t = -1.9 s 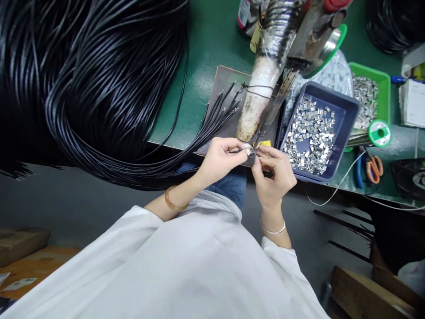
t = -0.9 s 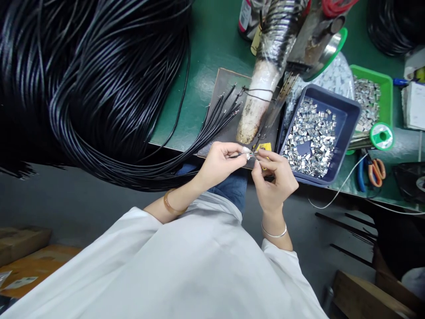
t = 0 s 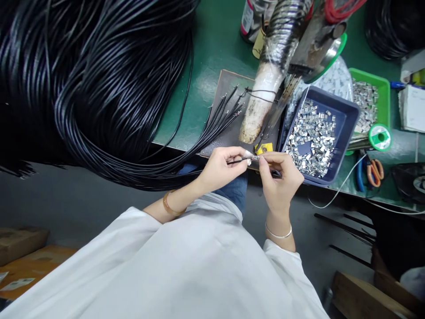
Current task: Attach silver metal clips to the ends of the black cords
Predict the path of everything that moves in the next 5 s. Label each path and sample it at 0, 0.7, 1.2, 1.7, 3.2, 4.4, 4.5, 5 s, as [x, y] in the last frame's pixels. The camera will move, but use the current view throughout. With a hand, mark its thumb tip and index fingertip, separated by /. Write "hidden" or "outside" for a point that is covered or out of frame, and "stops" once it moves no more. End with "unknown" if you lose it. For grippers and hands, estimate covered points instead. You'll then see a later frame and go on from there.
black cord: [234, 161] [233, 156] [232, 164] [234, 171] [236, 158] [257, 187] [256, 201] hidden
silver metal clip: [256, 159] [254, 153] [256, 161] [256, 160] [256, 156] [267, 187] [265, 203] hidden
thin silver solder wire: [333, 198] [332, 196] [332, 199] [329, 200] [334, 199] [358, 164] [352, 173] [349, 174]
left hand: [252, 163]/[255, 162] [250, 157]/[254, 157] [249, 166]/[249, 168] [248, 170]/[257, 166] [253, 158]/[253, 158] [258, 188]/[256, 189] [258, 203]/[255, 206] [245, 170]/[244, 168]
right hand: [261, 161]/[261, 161] [256, 162]/[256, 163] [263, 164]/[263, 163] [255, 167]/[255, 168] [257, 165]/[258, 165] [308, 154]/[313, 157] [305, 149]/[308, 151] [300, 147]/[305, 149]

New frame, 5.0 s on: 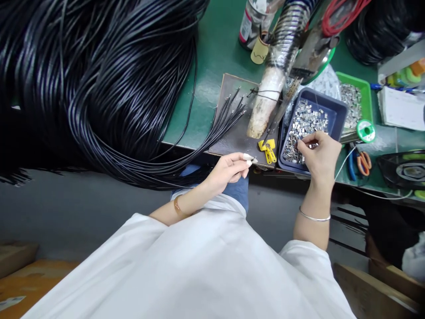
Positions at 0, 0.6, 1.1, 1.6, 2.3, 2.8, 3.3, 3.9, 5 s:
black cord: [239, 162] [248, 163] [249, 165] [248, 160] [246, 158] [245, 155] [246, 151] stops
silver metal clip: hidden [267, 158] [266, 159] [263, 160] [261, 154] [264, 153] [264, 148] stops
thin silver solder wire: [344, 163] [338, 185] [338, 185] [336, 182] [334, 180] [335, 180] [335, 179] stops
left hand: [255, 163]/[252, 161] [268, 162]/[264, 161] [262, 165]/[264, 163] [266, 160]/[262, 161] [267, 164]/[258, 165] [264, 156]/[262, 157] [263, 153]/[261, 151] stops
right hand: [299, 142]/[304, 143] [269, 160]/[268, 159] [269, 163]/[268, 162] [280, 160]/[278, 158] [263, 164]/[262, 161] [268, 163]/[271, 162] [265, 159]/[267, 157] stops

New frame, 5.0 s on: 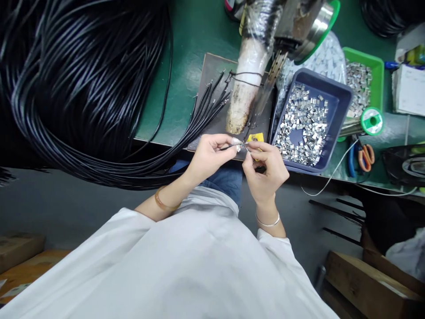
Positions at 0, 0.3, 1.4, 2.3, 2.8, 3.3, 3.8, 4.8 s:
left hand: [246, 150]/[243, 147] [246, 150]/[244, 148] [243, 150]/[244, 147] [244, 150]/[245, 150] [245, 149]/[245, 152] [240, 149]/[244, 146] [240, 156]/[246, 156] [238, 152]/[243, 154]
right hand: [249, 156]/[249, 158] [249, 154]/[249, 154] [248, 155]/[248, 156] [248, 156]/[249, 156] [248, 153]/[247, 154] [246, 154]/[246, 153] [259, 160]/[263, 158] [252, 156]/[253, 154]

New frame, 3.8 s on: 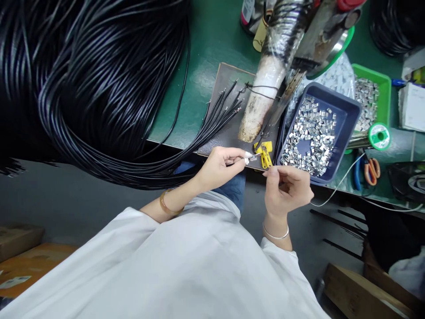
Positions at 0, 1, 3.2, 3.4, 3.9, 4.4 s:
black cord: [234, 161] [234, 156] [232, 180] hidden hidden hidden
black cord: hidden hidden hidden hidden [205, 107] [189, 115]
silver metal clip: [254, 158] [253, 153] [251, 187] hidden hidden hidden
thin silver solder wire: [333, 194] [334, 194] [351, 172] [348, 178] [342, 183] [348, 172]
left hand: [251, 163]/[256, 164] [249, 159]/[253, 161] [246, 170]/[243, 166] [224, 135]/[226, 127] [211, 130]/[203, 123] [178, 96]/[190, 109]
right hand: [269, 168]/[273, 167] [261, 163]/[263, 162] [321, 179]/[336, 176] [290, 174]/[298, 175] [304, 137]/[308, 143] [313, 145]/[314, 147]

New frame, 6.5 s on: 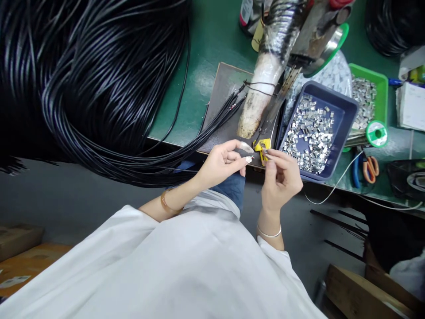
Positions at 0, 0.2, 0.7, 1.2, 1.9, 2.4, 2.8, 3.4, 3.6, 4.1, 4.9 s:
black cord: [232, 152] [233, 156] [234, 151] [235, 149] [233, 151] [235, 150] [234, 149] [230, 162] [231, 159] [233, 154] [234, 152]
silver metal clip: [250, 152] [255, 159] [255, 154] [256, 148] [255, 149] [255, 148] [254, 151] [254, 158] [254, 155] [253, 151] [254, 150]
thin silver solder wire: [330, 193] [330, 192] [331, 188] [328, 189] [328, 187] [327, 186] [330, 184] [327, 186] [324, 189] [325, 186] [327, 184]
left hand: [254, 160]/[251, 157] [255, 160]/[251, 160] [256, 156]/[253, 155] [254, 151]/[253, 150] [253, 152]/[253, 152] [252, 152]/[252, 151] [252, 152]/[253, 150] [249, 162]/[243, 172] [251, 161]/[252, 162] [250, 154]/[251, 157] [252, 151]/[250, 153]
right hand: [267, 164]/[265, 158] [261, 167]/[261, 165] [257, 164]/[258, 165] [257, 159]/[258, 159] [255, 161]/[258, 161] [255, 157]/[257, 157] [254, 161]/[256, 162] [261, 159]/[262, 158] [256, 160]/[257, 158] [254, 160]/[256, 158] [255, 156]/[256, 155]

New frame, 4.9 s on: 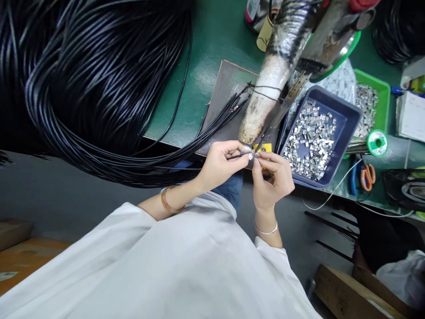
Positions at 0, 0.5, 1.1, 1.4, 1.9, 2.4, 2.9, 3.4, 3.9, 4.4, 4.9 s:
black cord: [234, 157] [235, 156] [233, 180] hidden hidden hidden hidden hidden hidden hidden hidden
black cord: hidden hidden hidden hidden [197, 128] [231, 166] [233, 169] [232, 168] [233, 167] [234, 176] [233, 165]
silver metal clip: [255, 155] [256, 155] [249, 186] hidden hidden hidden hidden hidden hidden hidden hidden
silver metal clip: hidden hidden hidden hidden hidden [267, 165] [255, 164] [252, 162] [253, 163] [253, 170] [251, 166]
thin silver solder wire: [329, 197] [331, 195] [347, 176] [353, 169] [345, 176] [332, 203] [335, 207] [332, 206] [330, 205] [327, 207] [328, 202]
left hand: [253, 157]/[251, 158] [254, 158]/[253, 157] [243, 184]/[245, 186] [224, 146]/[225, 138] [203, 139]/[207, 131] [252, 170]/[248, 170] [258, 177]/[246, 180] [253, 170]/[248, 171] [251, 168]/[249, 170] [249, 172]/[247, 178] [254, 168]/[249, 169]

